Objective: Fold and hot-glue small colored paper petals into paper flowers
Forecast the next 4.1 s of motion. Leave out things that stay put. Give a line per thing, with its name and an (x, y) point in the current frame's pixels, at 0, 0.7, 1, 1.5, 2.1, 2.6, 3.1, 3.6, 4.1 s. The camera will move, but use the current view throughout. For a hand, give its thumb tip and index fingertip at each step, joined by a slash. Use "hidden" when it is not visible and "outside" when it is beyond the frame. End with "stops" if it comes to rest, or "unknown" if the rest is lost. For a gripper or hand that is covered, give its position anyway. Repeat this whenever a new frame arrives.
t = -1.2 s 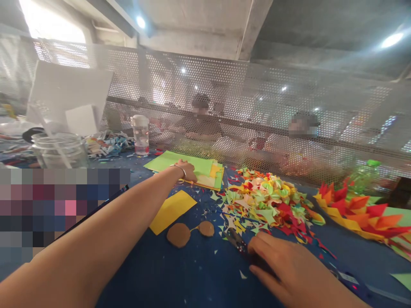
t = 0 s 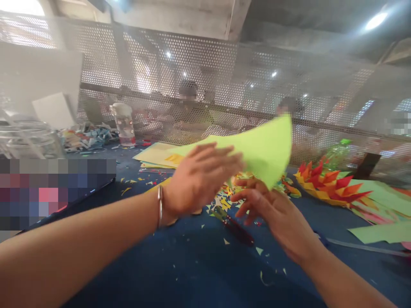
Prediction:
light green paper sheet: (247, 152) (252, 168) (243, 176) (179, 140) (177, 142) (206, 165) (206, 171) (181, 171) (202, 170)
larger brown cardboard disc: (170, 220) (170, 220) (170, 220) (170, 220) (191, 206) (226, 191) stops
left hand: (224, 171)/(246, 163) (195, 164)/(195, 164) (222, 176)/(237, 200) (198, 158)/(206, 158) (194, 159)/(202, 155) (194, 164)/(204, 162) (195, 166)/(206, 164) (211, 191)/(223, 177) (214, 183)/(225, 184)
right hand: (247, 190)/(238, 194) (245, 189)/(245, 201) (242, 195)/(241, 197) (195, 217)/(195, 211) (186, 219)/(186, 199) (225, 201)/(230, 184) (226, 201)/(230, 185) (225, 202)/(231, 185) (227, 199)/(232, 184)

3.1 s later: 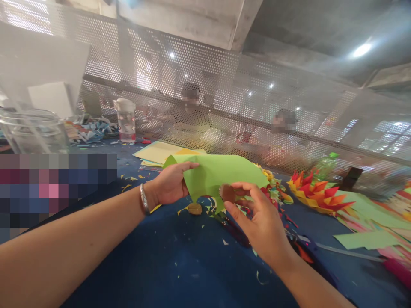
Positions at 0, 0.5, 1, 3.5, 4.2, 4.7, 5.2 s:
light green paper sheet: (218, 173) (220, 171) (221, 174) (205, 176) (207, 179) (204, 178) (203, 178)
left hand: (200, 167)/(210, 166) (219, 192)/(229, 179) (219, 185)/(230, 187) (222, 186)/(222, 183) (223, 188)/(228, 190) stops
right hand: (229, 203)/(233, 188) (228, 204)/(234, 188) (230, 201)/(235, 187) (235, 194)/(238, 195) (226, 208)/(226, 200) stops

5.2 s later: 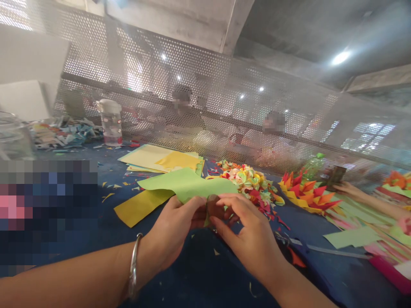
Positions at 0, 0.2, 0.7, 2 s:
light green paper sheet: (191, 185) (186, 185) (186, 185) (218, 183)
left hand: (212, 199)/(219, 196) (223, 205)/(221, 195) (212, 196)/(214, 193) (212, 192)/(216, 192)
right hand: (217, 216)/(217, 205) (217, 217)/(216, 206) (223, 200)/(220, 217) (229, 197)/(237, 216)

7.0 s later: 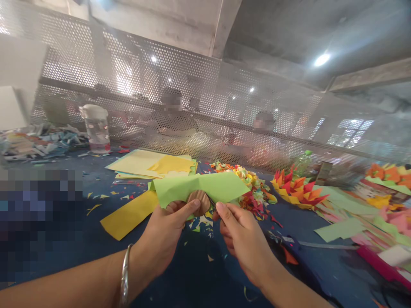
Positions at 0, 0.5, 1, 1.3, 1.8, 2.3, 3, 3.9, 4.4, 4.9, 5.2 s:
light green paper sheet: (199, 186) (199, 183) (201, 184) (205, 186) (203, 183) (203, 182) (208, 186) (212, 192) stops
left hand: (203, 199)/(201, 205) (201, 194)/(202, 195) (208, 198)/(207, 198) (210, 202)/(210, 203) (206, 198)/(198, 202) (205, 199)/(198, 204) (207, 200)/(204, 204) (207, 200)/(205, 203) (208, 202)/(206, 203) (208, 204)/(209, 207) (210, 207)/(211, 211)
right hand: (217, 201)/(216, 221) (218, 201)/(217, 220) (218, 200)/(217, 219) (220, 199)/(218, 219) (220, 200)/(220, 221) (221, 200)/(222, 220) (224, 203)/(226, 221) (223, 202)/(225, 220) (223, 205)/(229, 223) stops

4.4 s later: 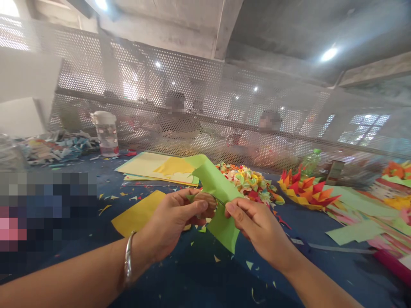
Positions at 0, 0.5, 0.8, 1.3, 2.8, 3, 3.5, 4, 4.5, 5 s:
light green paper sheet: (218, 192) (219, 193) (219, 191) (220, 191) (218, 193) (212, 188) (206, 190) (216, 213) stops
larger brown cardboard disc: (205, 204) (204, 204) (205, 207) (204, 206) (202, 209) (203, 211) (210, 222) (210, 211) stops
left hand: (213, 202)/(211, 203) (213, 204)/(214, 207) (215, 207)/(216, 211) (214, 207)/(214, 210) (212, 214)/(208, 220) (212, 217)/(209, 223) (226, 232)/(216, 224) (223, 212)/(218, 217) (219, 213)/(217, 216) (219, 213)/(217, 218)
right hand: (228, 205)/(235, 224) (228, 205)/(235, 224) (227, 206)/(234, 224) (228, 208)/(234, 226) (225, 210)/(234, 227) (225, 211)/(235, 229) (223, 219)/(226, 225) (233, 211)/(231, 222) (227, 210)/(231, 228) (226, 211)/(233, 229)

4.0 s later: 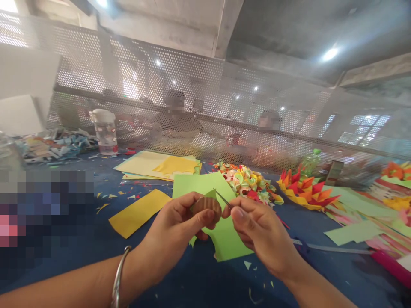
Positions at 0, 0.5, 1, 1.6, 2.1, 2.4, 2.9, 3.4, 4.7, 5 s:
small dark thread snips: (227, 204) (224, 206) (223, 207) (224, 207) (223, 208) (222, 208) (223, 208) (227, 206) (220, 213) (220, 212)
left hand: (220, 211)/(215, 216) (217, 212)/(215, 215) (217, 213)/(215, 218) (216, 213)/(211, 222) (213, 216)/(201, 227) (211, 217)/(204, 228) (218, 225)/(204, 227) (217, 213)/(215, 222) (214, 217)/(213, 228) (214, 216)/(212, 228)
right hand: (231, 211)/(229, 222) (225, 209)/(229, 227) (224, 210)/(231, 229) (224, 210)/(235, 230) (224, 210)/(240, 231) (223, 211)/(239, 231) (218, 220)/(226, 223) (219, 221)/(223, 220) (220, 216)/(228, 234) (221, 215)/(233, 234)

